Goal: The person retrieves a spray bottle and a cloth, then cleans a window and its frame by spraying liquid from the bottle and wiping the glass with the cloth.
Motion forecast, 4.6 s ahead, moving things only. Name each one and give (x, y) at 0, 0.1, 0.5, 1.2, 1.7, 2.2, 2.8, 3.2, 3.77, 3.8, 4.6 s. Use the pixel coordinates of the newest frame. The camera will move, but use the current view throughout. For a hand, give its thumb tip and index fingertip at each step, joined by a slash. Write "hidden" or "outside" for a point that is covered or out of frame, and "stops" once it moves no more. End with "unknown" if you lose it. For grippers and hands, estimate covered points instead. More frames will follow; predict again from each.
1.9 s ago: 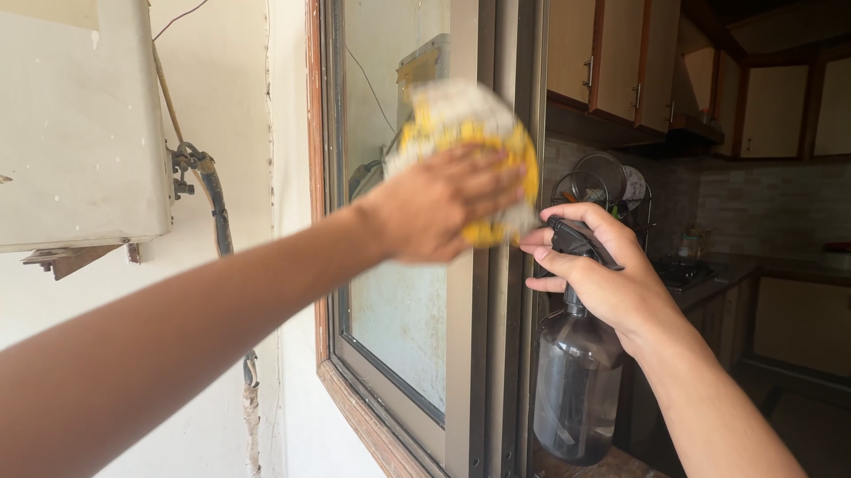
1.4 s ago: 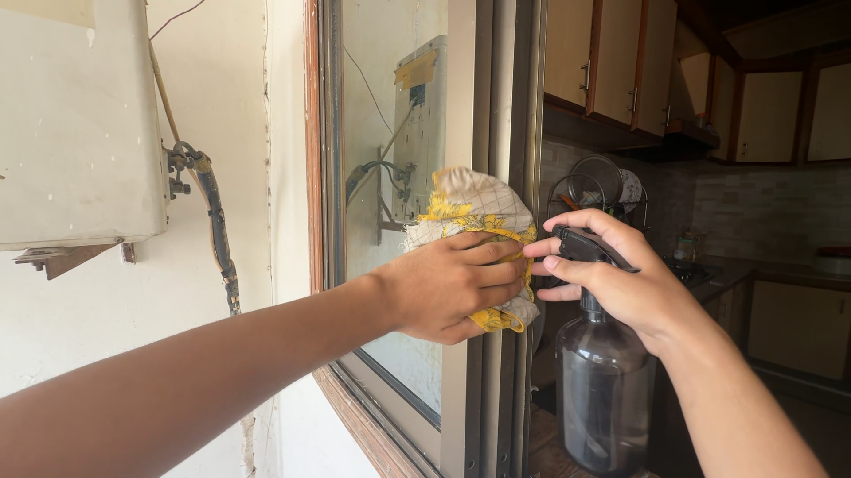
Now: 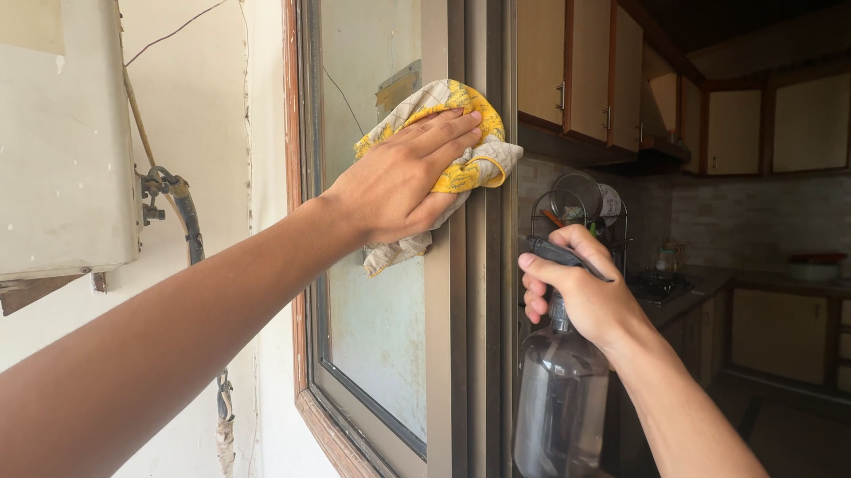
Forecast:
yellow and white checked cloth: (439, 162) (439, 164) (445, 172) (445, 178) (445, 182) (447, 207) (432, 175) (441, 255) (434, 241) (435, 230) (439, 205)
left hand: (457, 186)/(478, 130) (460, 186)/(479, 129) (459, 195)/(478, 142) (455, 198)/(473, 146) (450, 195)/(470, 149) (441, 170)/(468, 144) (478, 198)/(500, 171) (471, 311)/(480, 298) (469, 273)/(485, 258) (470, 261)/(484, 246) (493, 259)/(491, 240)
right hand: (518, 252)/(542, 251) (521, 270)/(540, 265) (520, 263)/(543, 258) (526, 255)/(556, 246) (522, 253)/(555, 251) (520, 257)/(552, 258) (539, 246)/(565, 240) (541, 245)/(566, 238) (534, 256)/(560, 247) (534, 256)/(559, 248) (539, 250)/(564, 241)

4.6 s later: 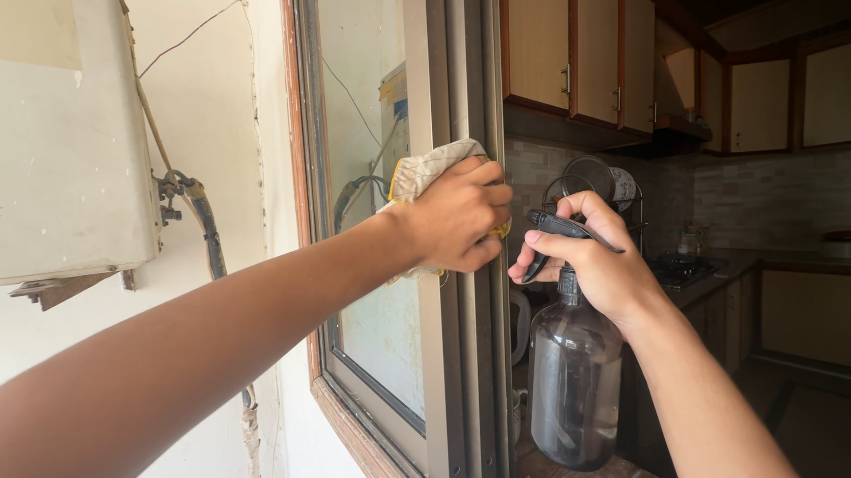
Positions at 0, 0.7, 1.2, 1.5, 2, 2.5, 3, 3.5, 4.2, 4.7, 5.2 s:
yellow and white checked cloth: (436, 193) (453, 258) (445, 124) (452, 162) (457, 293) (444, 132) (461, 229) (458, 257) (445, 235) (449, 214) (436, 154)
dark translucent spray bottle: (574, 356) (592, 358) (595, 353) (586, 354) (579, 357) (580, 355) (588, 356) (601, 361) (580, 366) (577, 354) (586, 359)
left hand: (492, 244)/(489, 225) (487, 320)/(493, 308) (485, 155)/(495, 134) (487, 182)/(506, 151) (475, 326)/(506, 301) (470, 145)/(498, 110) (481, 257)/(513, 218) (481, 306)/(511, 277) (481, 259)/(499, 221) (481, 242)/(511, 206) (465, 168)/(490, 128)
right hand: (536, 232)/(561, 222) (546, 235)/(568, 223) (545, 232)/(567, 224) (540, 238)/(564, 227) (541, 235)/(564, 226) (537, 237)/(561, 225) (546, 233)/(550, 213) (572, 235)/(570, 213) (544, 248)/(530, 228) (544, 227)/(528, 214) (530, 250)/(517, 248)

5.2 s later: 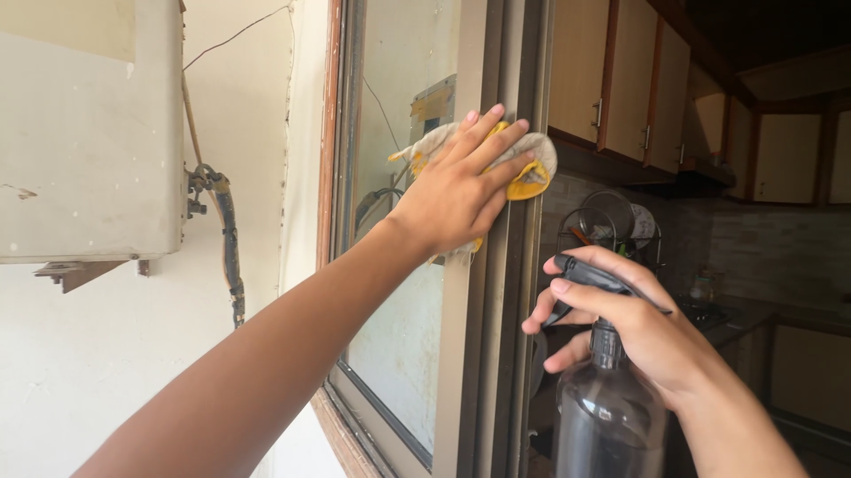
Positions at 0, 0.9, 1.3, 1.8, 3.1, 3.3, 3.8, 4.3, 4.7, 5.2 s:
yellow and white checked cloth: (476, 173) (474, 157) (474, 226) (464, 280) (456, 339) (457, 266) (465, 245) (460, 295) (485, 193) (487, 269)
dark translucent spray bottle: (609, 398) (619, 374) (613, 374) (610, 379) (585, 383) (587, 377) (574, 385) (576, 391) (580, 385) (582, 382)
left hand: (504, 190)/(534, 154) (493, 170)/(532, 130) (495, 245)/(530, 202) (488, 311)/(523, 292) (476, 368)/(511, 347) (492, 295)/(517, 280) (487, 271)/(523, 233) (462, 291)/(482, 246) (480, 156)/(471, 130) (484, 232)/(474, 199)
right hand: (561, 280)/(546, 276) (589, 256)/(569, 274) (586, 255)/(568, 268) (582, 257)/(565, 275) (547, 267)/(537, 291) (543, 262)/(531, 280) (536, 278)/(527, 297) (540, 279)/(530, 293) (547, 270)/(535, 289) (550, 268)/(540, 285)

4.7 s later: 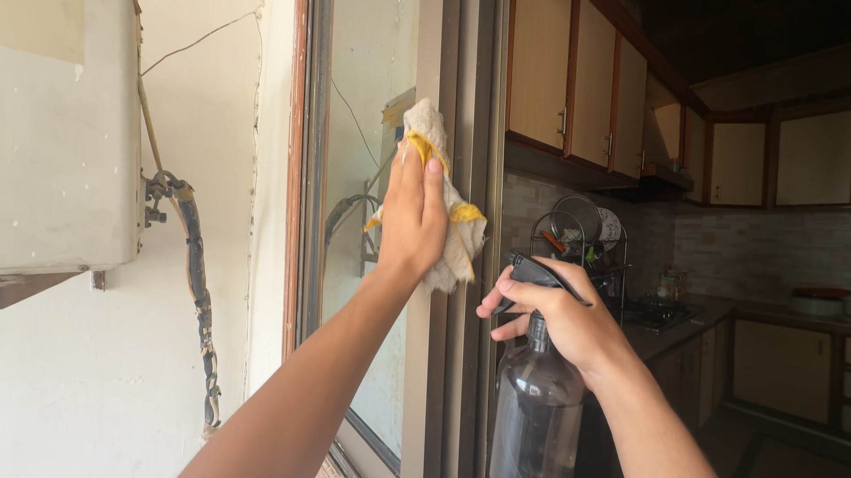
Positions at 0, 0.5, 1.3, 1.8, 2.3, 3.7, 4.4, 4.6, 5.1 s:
yellow and white checked cloth: (439, 199) (443, 275) (397, 237) (426, 276) (407, 213) (400, 265) (385, 278) (399, 275) (376, 318)
left hand: (430, 163)/(422, 137) (437, 239)/(428, 206) (398, 221)/(402, 175) (422, 245)/(415, 211) (408, 179)/(405, 161) (398, 240)/(384, 224) (384, 238)/(390, 234) (402, 228)/(413, 242) (376, 257)/(377, 275)

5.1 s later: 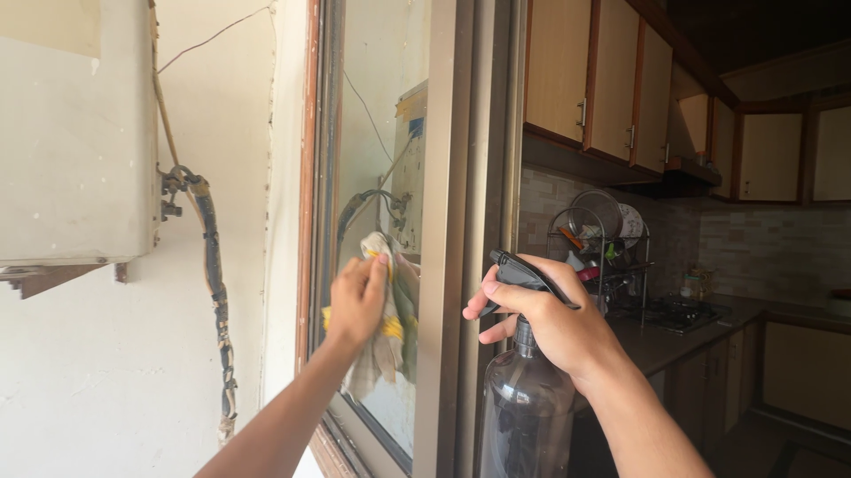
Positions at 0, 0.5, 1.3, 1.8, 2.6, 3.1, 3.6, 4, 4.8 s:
yellow and white checked cloth: (379, 319) (382, 286) (375, 307) (360, 364) (294, 325) (271, 336) (270, 341) (324, 316) (429, 254)
dark translucent spray bottle: (527, 392) (526, 392) (523, 399) (525, 400) (394, 408) (388, 429) (374, 423) (452, 428) (485, 386)
left hand: (380, 257)/(381, 276) (388, 223)/(391, 242) (373, 244)/(378, 256) (374, 299)/(368, 319) (278, 250)/(302, 244) (257, 262)/(280, 256) (261, 268)/(285, 266) (324, 287)/(328, 266) (433, 234)/(438, 203)
right hand: (492, 281)/(482, 292) (493, 280)/(483, 291) (488, 283)/(476, 296) (486, 287)/(478, 302) (366, 301)/(381, 310) (386, 329)/(398, 343) (370, 328)/(380, 341) (426, 322)/(436, 328) (469, 282)/(467, 291)

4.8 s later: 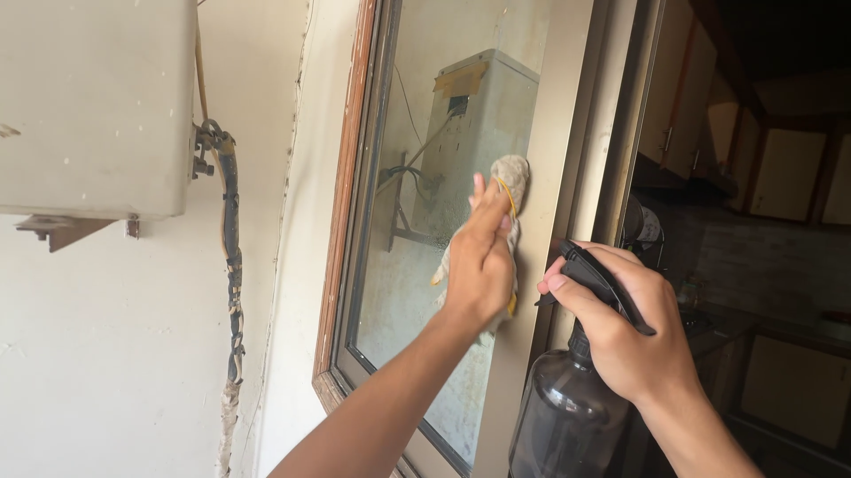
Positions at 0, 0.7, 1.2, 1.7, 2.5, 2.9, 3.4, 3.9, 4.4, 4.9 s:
yellow and white checked cloth: (495, 239) (441, 231) (460, 277) (457, 206) (509, 258) (501, 326) (457, 319) (445, 327) (418, 302) (397, 276)
dark translucent spray bottle: (569, 396) (575, 395) (572, 396) (582, 395) (593, 393) (595, 384) (580, 380) (572, 376) (584, 380) (591, 378)
left hand: (503, 218)/(511, 184) (436, 221)/(443, 193) (452, 273)/(456, 235) (464, 174)/(461, 150) (516, 248)/(519, 213) (506, 327)/(505, 282) (465, 313)/(451, 276) (456, 325)/(439, 288) (429, 295)/(413, 266) (401, 254)/(398, 238)
right hand: (558, 278)/(548, 287) (554, 290)/(538, 303) (548, 301)/(542, 301) (567, 291)/(552, 303) (574, 280)/(559, 288) (579, 269)/(564, 280) (564, 270)/(550, 281) (560, 273)/(546, 277) (565, 273)/(551, 282) (570, 262)/(555, 277)

